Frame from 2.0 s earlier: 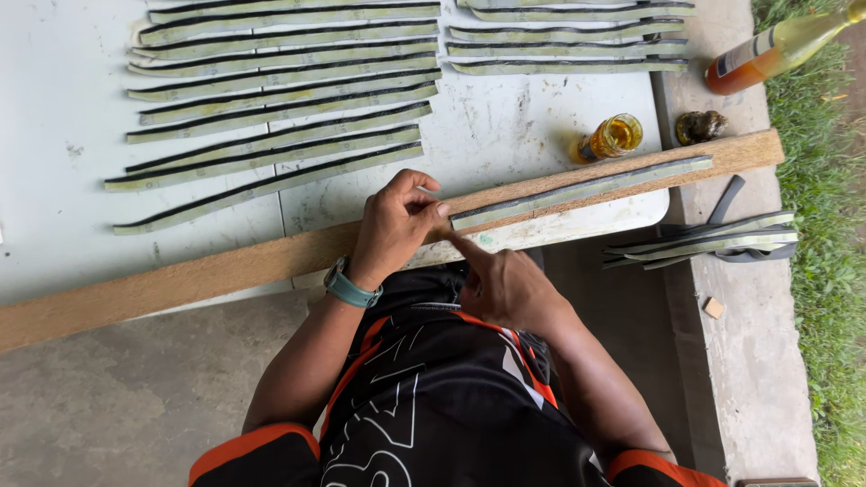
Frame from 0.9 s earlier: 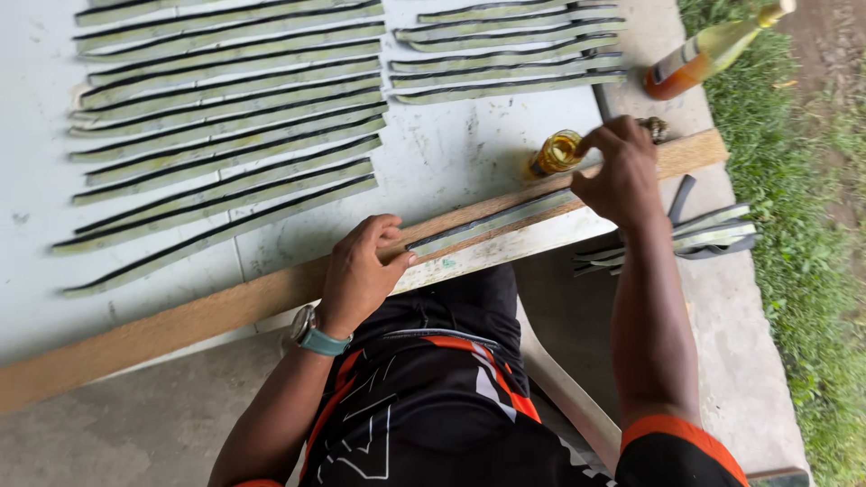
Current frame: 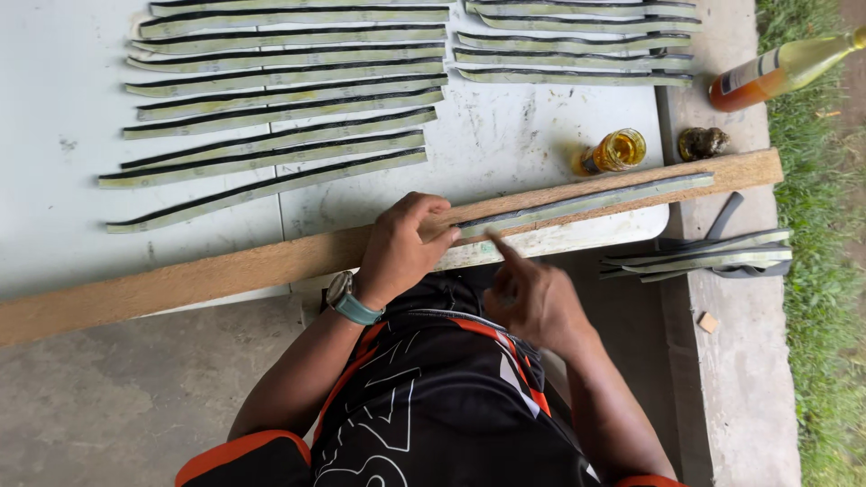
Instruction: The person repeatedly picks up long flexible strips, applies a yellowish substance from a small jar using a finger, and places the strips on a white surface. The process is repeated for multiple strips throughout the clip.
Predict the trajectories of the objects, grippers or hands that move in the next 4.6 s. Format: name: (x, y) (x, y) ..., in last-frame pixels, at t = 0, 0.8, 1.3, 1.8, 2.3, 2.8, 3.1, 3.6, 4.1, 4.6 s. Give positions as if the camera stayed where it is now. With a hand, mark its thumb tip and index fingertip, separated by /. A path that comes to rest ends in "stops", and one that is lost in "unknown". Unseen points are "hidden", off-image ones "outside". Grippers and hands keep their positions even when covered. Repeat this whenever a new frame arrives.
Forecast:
pale green strip with black edge: (585, 202) (594, 194) (594, 196) (596, 193) (633, 226) (626, 85) (623, 103) (607, 90) (609, 89) (628, 81)
left hand: (456, 230)/(445, 208) (462, 235)/(457, 227) (460, 237)/(459, 231) (467, 237)/(461, 228) (534, 253)/(531, 229) (546, 81)/(546, 52) (519, 81)/(519, 56) (501, 74)/(502, 49) (489, 81)/(501, 72) (719, 283)/(750, 275)
right hand: (491, 292)/(490, 225) (543, 250)/(540, 210) (592, 243)/(596, 220) (581, 240)/(611, 184) (688, 182)/(753, 145) (749, 100)/(778, 36) (736, 117)/(778, 36) (676, 128)/(700, 62) (720, 145)/(756, 88) (761, 207)/(824, 170)

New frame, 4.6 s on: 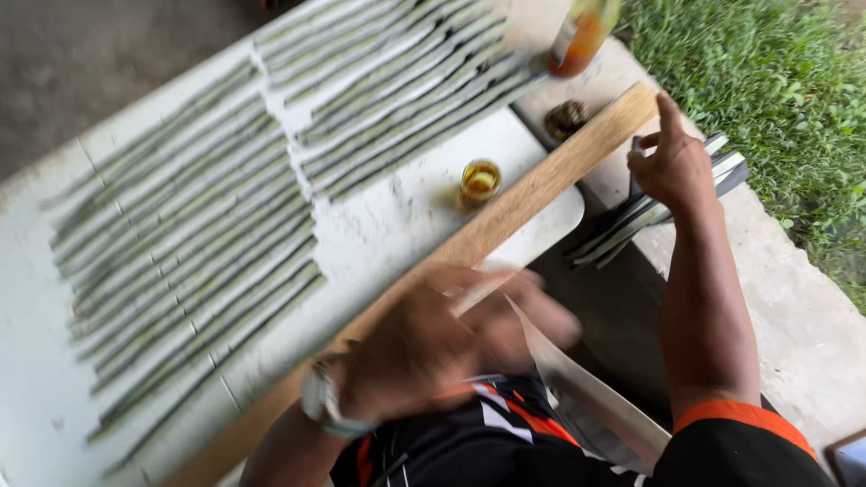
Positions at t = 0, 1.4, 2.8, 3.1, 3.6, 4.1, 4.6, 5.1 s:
pale green strip with black edge: hidden (652, 199) (701, 172) (613, 201) (518, 266) (520, 201) (504, 212) (494, 219)
left hand: (499, 349)/(529, 322) (570, 248)/(570, 230) (656, 170)/(656, 160) (531, 241)/(525, 221) (508, 272)/(501, 262) (424, 291)/(425, 275) (403, 288)/(406, 277) (411, 294)/(404, 288)
right hand: (636, 155)/(665, 92) (707, 173)/(741, 87) (757, 185)/(761, 110) (701, 157)/(704, 109) (542, 264)/(515, 198) (628, 127)/(630, 71) (597, 144)/(605, 81) (496, 224)/(480, 185)

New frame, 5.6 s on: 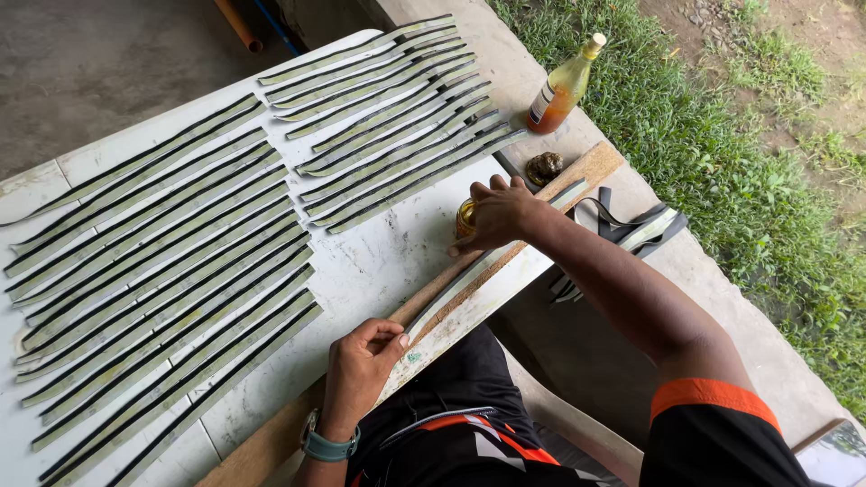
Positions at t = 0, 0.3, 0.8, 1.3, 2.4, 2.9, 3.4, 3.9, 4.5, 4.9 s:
left hand: (406, 335)/(401, 330) (404, 336)/(399, 331) (405, 338)/(401, 334) (408, 340)/(404, 335) (408, 340)/(401, 332) (396, 336)/(395, 330) (394, 339)/(387, 328) (389, 335)/(381, 323) stops
right hand: (451, 258)/(476, 220) (496, 252)/(478, 219) (621, 234)/(600, 166) (610, 228)/(596, 177) (571, 254)/(550, 197) (513, 277)/(491, 240) (503, 240)/(481, 223) (576, 305)/(536, 224) (518, 320)/(487, 254) (511, 317)/(497, 241)

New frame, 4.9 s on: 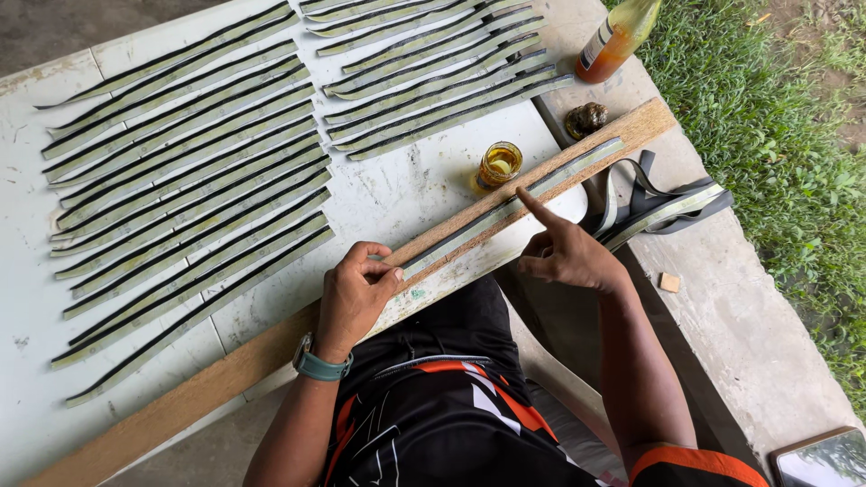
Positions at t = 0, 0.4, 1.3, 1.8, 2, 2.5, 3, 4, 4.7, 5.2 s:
left hand: (399, 270)/(388, 253) (402, 267)/(392, 251) (391, 265)/(383, 253) (404, 274)/(397, 262) (405, 273)/(397, 258) (396, 264)/(389, 246) (390, 258)/(385, 244) (400, 265)/(393, 254) (409, 266)/(407, 261) (444, 249)/(440, 224)
right hand: (523, 269)/(521, 191) (492, 294)/(467, 232) (539, 188)/(509, 163) (561, 276)/(514, 196) (510, 312)/(457, 240) (468, 303)/(430, 244) (440, 327)/(402, 275) (440, 317)/(418, 287) (469, 295)/(449, 269) (537, 176)/(557, 119)

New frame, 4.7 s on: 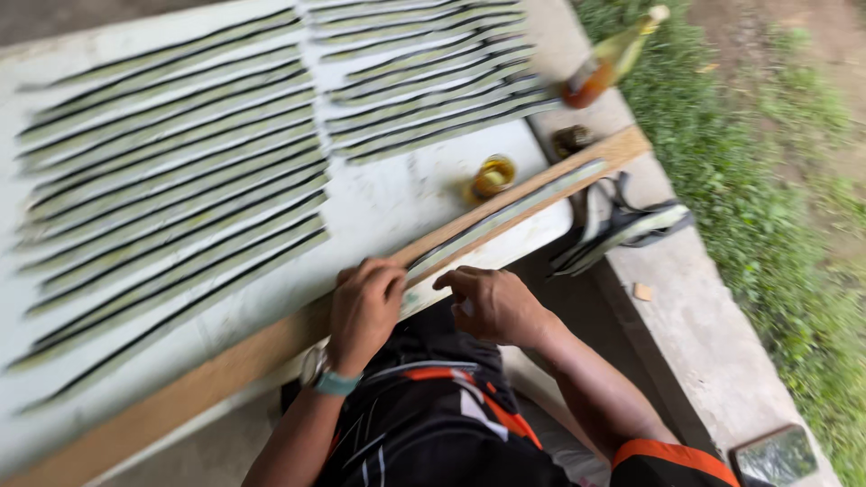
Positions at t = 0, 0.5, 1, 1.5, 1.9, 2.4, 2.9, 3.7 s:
pale green strip with black edge: (503, 218) (519, 224) (471, 135) (464, 150) (466, 156) (461, 157) (449, 151) (443, 149)
left hand: (403, 279)/(401, 274) (446, 262)/(441, 237) (374, 151)/(371, 132) (360, 166)/(358, 151) (363, 180)/(367, 160) (341, 175)/(338, 159) (331, 176)/(327, 157) (329, 175)/(326, 160)
right hand: (461, 309)/(442, 283) (529, 195)/(551, 142) (571, 93)/(561, 66) (565, 101)/(538, 83) (671, 151)/(666, 115) (566, 149)/(560, 102) (546, 137)/(541, 85) (542, 128)/(540, 75)

